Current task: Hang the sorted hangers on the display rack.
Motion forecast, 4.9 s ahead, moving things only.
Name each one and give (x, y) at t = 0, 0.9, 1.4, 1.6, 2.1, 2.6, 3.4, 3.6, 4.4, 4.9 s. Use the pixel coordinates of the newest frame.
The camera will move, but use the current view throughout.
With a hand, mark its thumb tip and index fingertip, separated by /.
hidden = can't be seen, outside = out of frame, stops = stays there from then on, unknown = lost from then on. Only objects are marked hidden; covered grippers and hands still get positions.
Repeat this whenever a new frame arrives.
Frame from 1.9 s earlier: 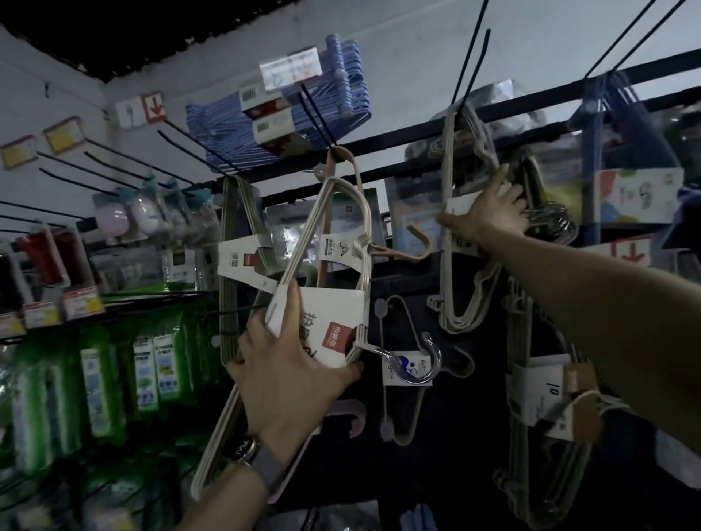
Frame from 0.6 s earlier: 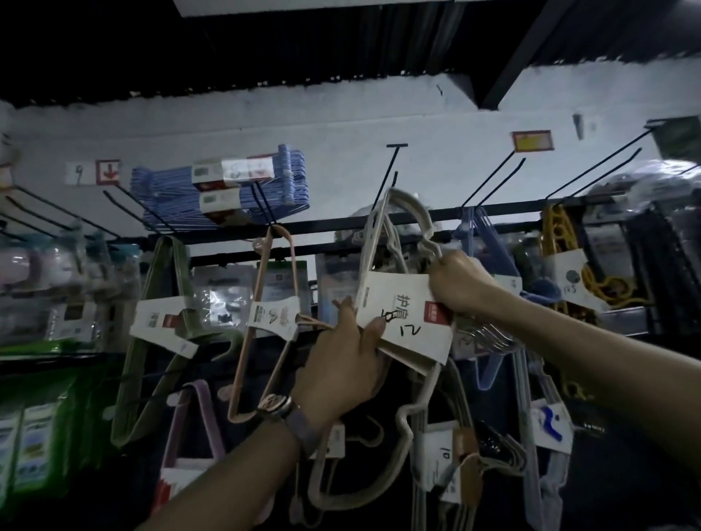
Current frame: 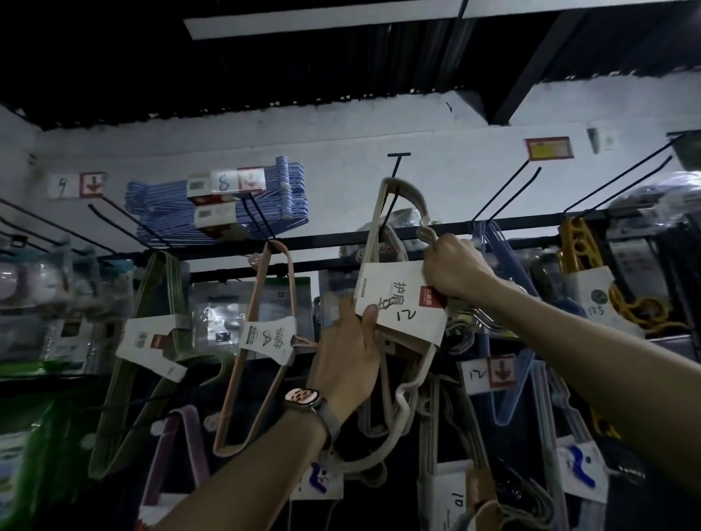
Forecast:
beige wire hanger bundle: (396, 311) (395, 330) (394, 323) (400, 336) stops
left hand: (374, 304)/(371, 303) (402, 362)/(353, 331) (313, 443)/(316, 445) outside unknown
right hand: (435, 252)/(438, 274) (412, 286)/(417, 300) (354, 368)/(372, 368) outside unknown

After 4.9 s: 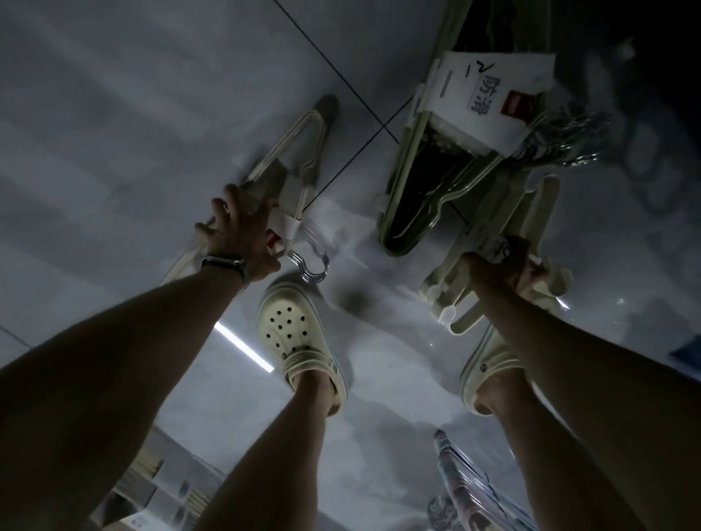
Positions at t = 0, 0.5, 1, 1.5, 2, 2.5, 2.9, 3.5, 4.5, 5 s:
beige wire hanger bundle: (266, 219) (229, 275) hidden hidden hidden hidden hidden hidden hidden hidden
cream plastic hanger bundle with purple label: (495, 254) (662, 307) hidden hidden hidden hidden hidden hidden hidden hidden
left hand: (279, 269)/(269, 204) (322, 355)/(234, 225) unknown
right hand: (458, 253)/(500, 246) (587, 320)/(646, 299) unknown

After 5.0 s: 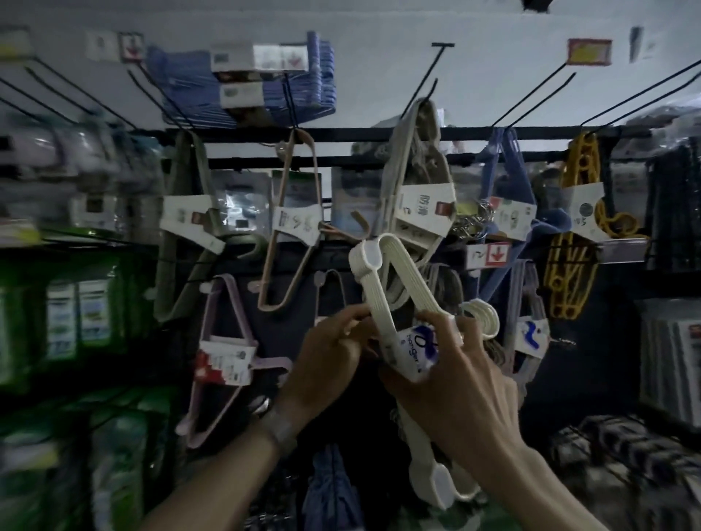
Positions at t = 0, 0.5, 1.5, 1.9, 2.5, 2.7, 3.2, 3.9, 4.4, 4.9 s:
cream plastic hanger bundle with purple label: (414, 353) (303, 392) (332, 334) (330, 331) (323, 340) stops
left hand: (368, 319)/(386, 316) (299, 354)/(304, 378) (322, 318)/(325, 313) (319, 318)/(316, 324) (246, 475)/(252, 474) outside outside outside outside outside
right hand: (373, 365)/(417, 316) (265, 405)/(321, 358) (313, 341)/(341, 320) (312, 344)/(343, 317) (266, 456)/(274, 441) outside outside outside outside outside

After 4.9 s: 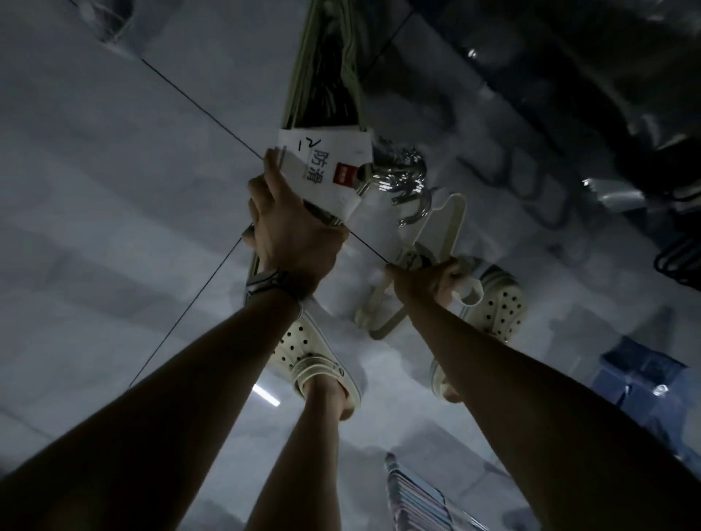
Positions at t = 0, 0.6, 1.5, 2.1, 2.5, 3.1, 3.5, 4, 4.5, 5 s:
cream plastic hanger bundle with purple label: (422, 266) outside hidden hidden hidden hidden hidden hidden hidden hidden
right hand: (385, 264)/(444, 261) outside unknown

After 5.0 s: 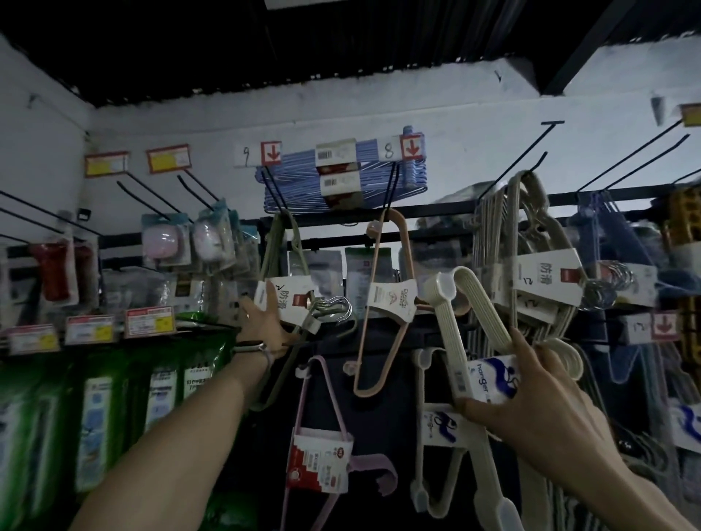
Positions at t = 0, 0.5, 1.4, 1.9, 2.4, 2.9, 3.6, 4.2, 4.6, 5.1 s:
cream plastic hanger bundle with purple label: (490, 383) (504, 414) (489, 456) (466, 426) (467, 414) (461, 418) (417, 479) hidden hidden hidden
left hand: (311, 330)/(264, 278) (318, 358)/(280, 320) (469, 413)/(454, 408) (443, 420)/(436, 388) (438, 421)/(430, 384) (439, 453)/(445, 424) outside unknown
right hand: (451, 392)/(518, 314) (463, 426)/(528, 343) (453, 463)/(506, 408) (443, 428)/(480, 392) (433, 431)/(469, 397) (437, 455)/(473, 401) outside unknown

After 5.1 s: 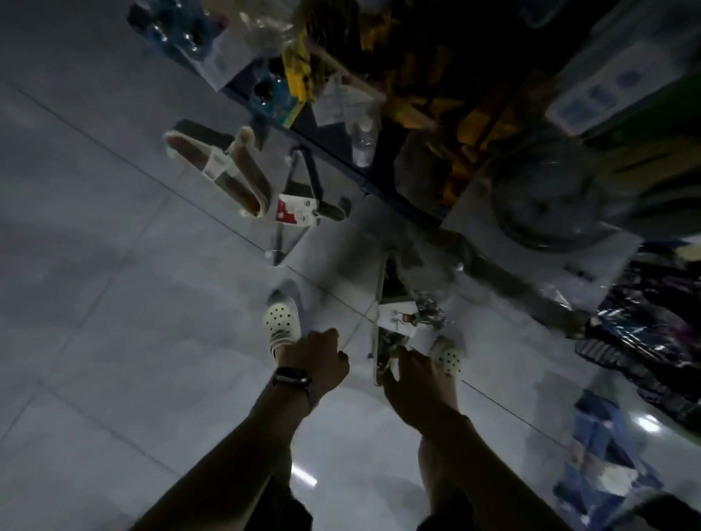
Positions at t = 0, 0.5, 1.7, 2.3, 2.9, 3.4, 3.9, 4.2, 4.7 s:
pastel multicolour plastic hanger bundle: (219, 165) (219, 165) (225, 225) (203, 231) outside hidden hidden hidden hidden
grey plastic hanger bundle with red label: (297, 209) (297, 209) (315, 249) (310, 253) (307, 146) hidden hidden hidden hidden
left hand: (345, 351)/(336, 338) (253, 253)/(249, 245) (260, 257)/(218, 246) (239, 268)/(204, 264) (126, 266)/(16, 271) unknown
right hand: (379, 368)/(387, 359) (287, 263)/(297, 259) (291, 265)/(326, 251) (293, 277)/(324, 254) (262, 237)/(316, 163) unknown

